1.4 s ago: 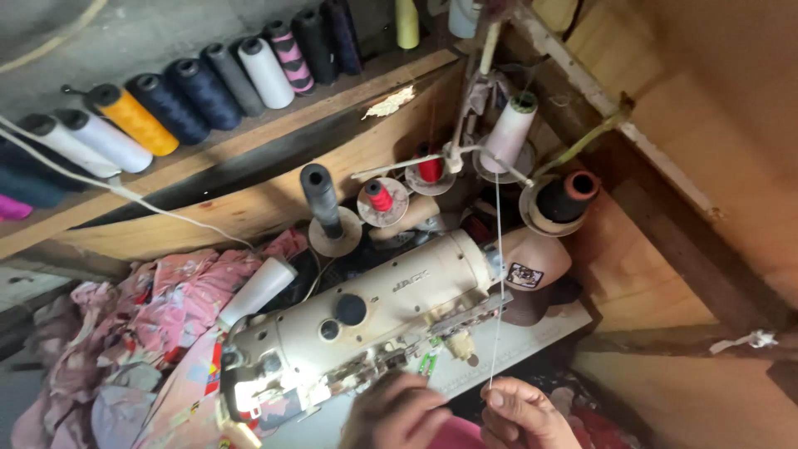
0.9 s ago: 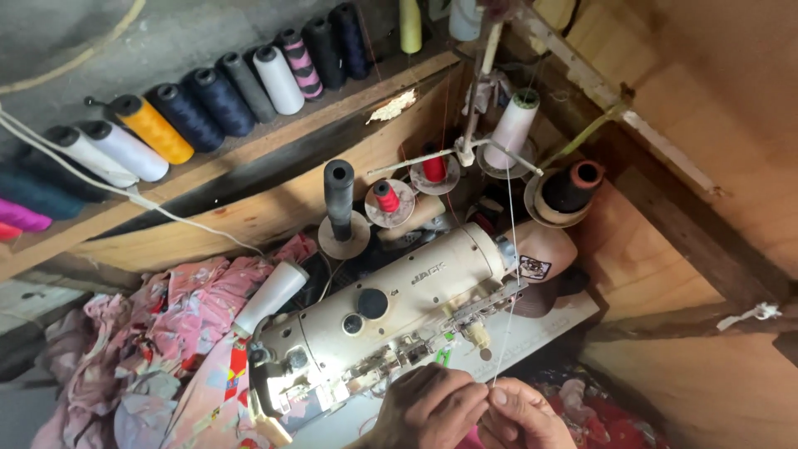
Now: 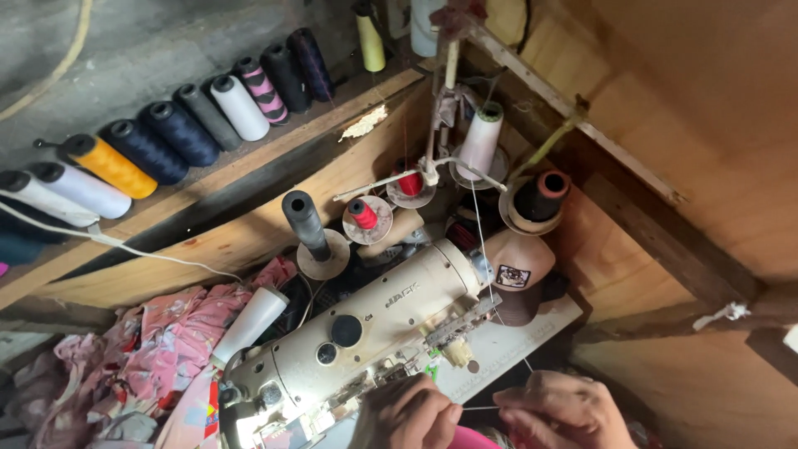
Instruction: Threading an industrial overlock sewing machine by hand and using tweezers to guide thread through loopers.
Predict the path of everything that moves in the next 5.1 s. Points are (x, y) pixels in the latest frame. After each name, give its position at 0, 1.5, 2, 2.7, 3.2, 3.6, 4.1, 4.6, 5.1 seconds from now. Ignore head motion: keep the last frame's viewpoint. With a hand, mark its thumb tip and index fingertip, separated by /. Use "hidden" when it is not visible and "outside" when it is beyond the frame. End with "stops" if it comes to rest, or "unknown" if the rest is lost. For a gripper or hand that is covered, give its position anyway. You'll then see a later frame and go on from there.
white thread strand: (489, 277) (490, 236) (486, 235) (480, 232) (473, 235) (473, 232) (473, 233) (479, 258) (481, 248)
left hand: (453, 399)/(440, 422) (490, 421)/(486, 428) unknown
right hand: (502, 418)/(495, 403) (536, 312)/(515, 300) unknown

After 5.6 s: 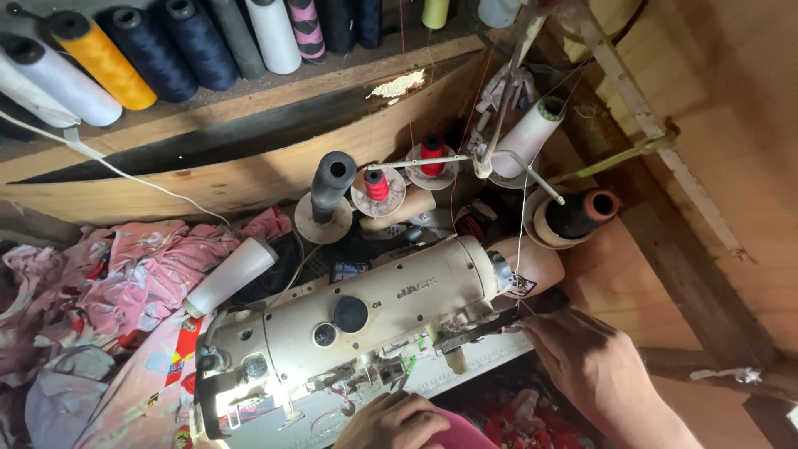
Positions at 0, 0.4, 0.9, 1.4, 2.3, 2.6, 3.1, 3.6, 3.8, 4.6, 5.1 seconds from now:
white thread strand: (519, 256) (521, 269) (530, 272) (531, 268) (533, 274) (525, 267) (522, 270) (527, 272) (526, 267) (523, 264) (520, 262)
left hand: (450, 447)/(449, 422) (536, 390)/(524, 336) (502, 387)/(489, 380) (458, 360)/(450, 363) (489, 356)/(453, 378) (487, 355)/(452, 378) (485, 369)/(462, 379) (540, 372)/(529, 352) (523, 367)/(511, 364) (493, 348)/(480, 344) (491, 347)/(477, 353)
right hand: (528, 333)/(528, 327) (571, 357)/(571, 349) (576, 396)/(570, 382) (541, 379)/(539, 362) (500, 382)/(496, 362) (538, 377)/(533, 366) (567, 345)/(563, 330) (555, 364)/(552, 344) (572, 359)/(565, 342) (563, 340)/(557, 330) (541, 338)/(534, 324)

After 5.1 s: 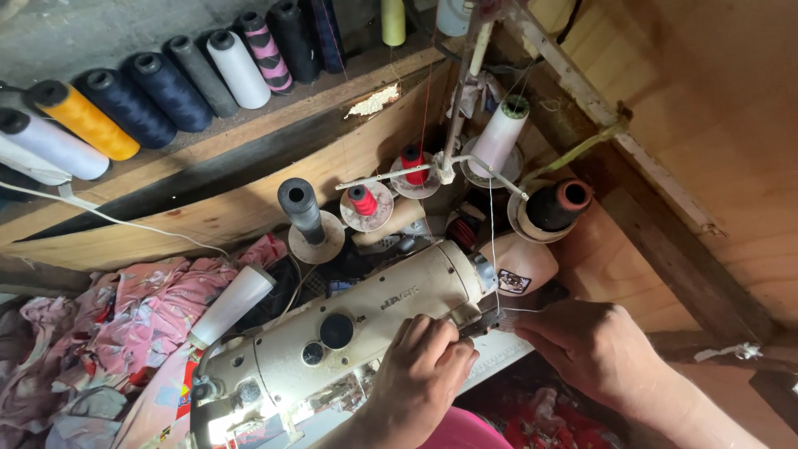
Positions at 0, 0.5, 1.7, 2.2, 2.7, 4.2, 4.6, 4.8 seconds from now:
left hand: (472, 350)/(457, 357) (469, 348)/(455, 359) (470, 348)/(456, 358) (514, 409)/(529, 358) outside (579, 436)/(597, 415) (547, 411)/(572, 389) unknown
right hand: (523, 335)/(515, 322) (523, 328)/(513, 316) (503, 331)/(509, 330) (524, 364)/(538, 349) (565, 380)/(522, 376) outside outside outside

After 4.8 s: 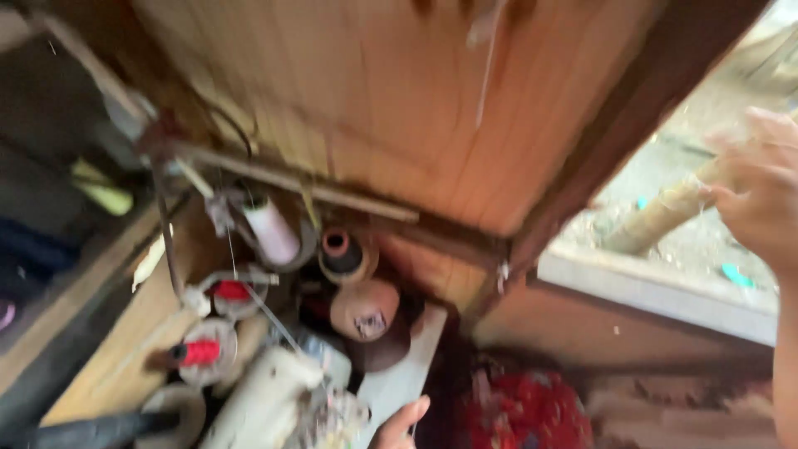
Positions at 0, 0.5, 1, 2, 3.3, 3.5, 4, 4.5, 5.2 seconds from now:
white thread strand: (288, 330) (282, 332) (284, 329) (287, 346) (283, 347) (282, 344) (286, 346) (275, 353) (288, 337)
right hand: (743, 172)/(719, 136) (469, 390)/(457, 385) (451, 404)/(454, 417) outside (361, 446)/(357, 444) (355, 447)/(346, 422) (361, 432)/(363, 430) (357, 447)/(352, 432) (359, 366)/(351, 359)

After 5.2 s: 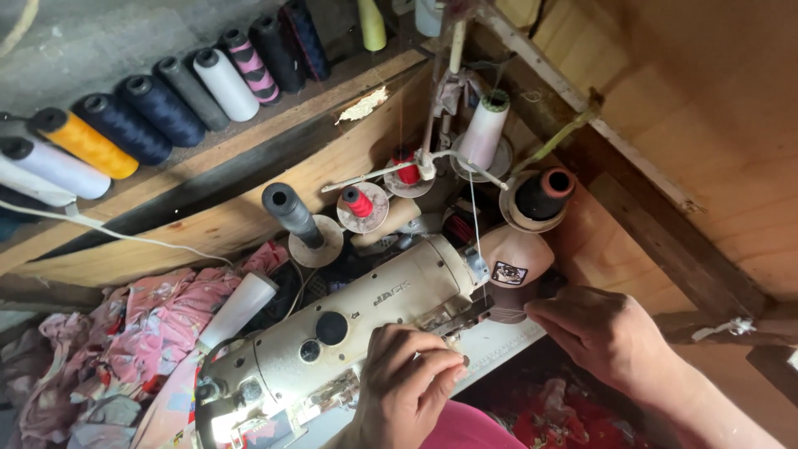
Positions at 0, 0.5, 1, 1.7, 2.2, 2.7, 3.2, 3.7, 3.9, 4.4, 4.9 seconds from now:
white thread strand: (479, 252) (479, 252) (478, 249) (474, 231) (474, 226) (473, 240) (480, 246) stops
left hand: (464, 366)/(458, 360) (454, 362)/(448, 359) (469, 331)/(462, 339) (493, 317)/(485, 322) (486, 317)/(483, 324) (478, 356)/(477, 316) (490, 442)/(492, 416) (484, 426)/(490, 416) (479, 427)/(486, 415) (472, 426)/(478, 415) (466, 424)/(472, 410)
right hand: (536, 319)/(531, 308) (527, 314)/(520, 300) (504, 319)/(499, 309) (514, 319)/(511, 311) (532, 312)/(530, 300) (522, 314)/(535, 314) (504, 320)/(513, 331) (487, 329)/(502, 322) (493, 332)/(495, 308) (493, 313)/(494, 301) (491, 322)/(503, 299)

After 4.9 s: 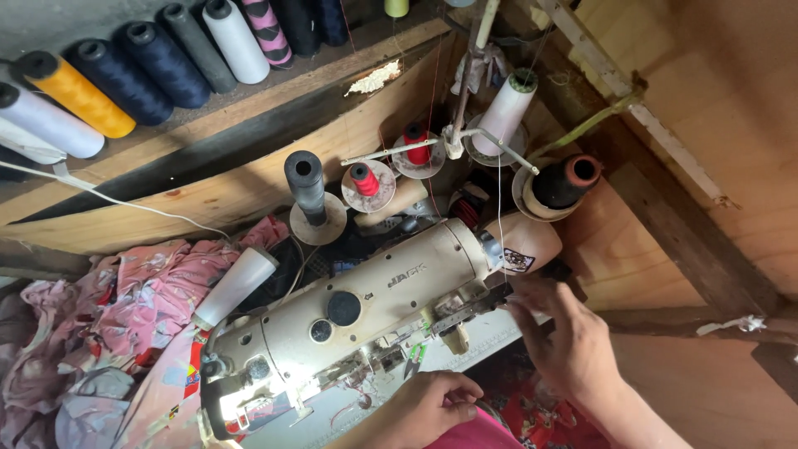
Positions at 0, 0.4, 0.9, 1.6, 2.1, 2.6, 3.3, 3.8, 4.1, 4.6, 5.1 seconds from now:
white thread strand: (501, 234) (503, 231) (490, 238) (489, 267) (490, 265) (483, 251) (482, 242) stops
left hand: (476, 410)/(481, 397) (479, 408)/(483, 395) (473, 407)/(478, 392) (473, 369)/(457, 385) (482, 390)/(478, 392) (462, 391)/(462, 395) stops
right hand: (511, 311)/(524, 289) (566, 305)/(558, 290) (481, 319)/(483, 312) (470, 381)/(466, 386) (486, 391)/(469, 372) (498, 330)/(496, 329) (485, 313)/(487, 310) (483, 312)/(487, 314) (484, 313)/(491, 319) (483, 314)/(491, 320) (484, 313)/(495, 324)

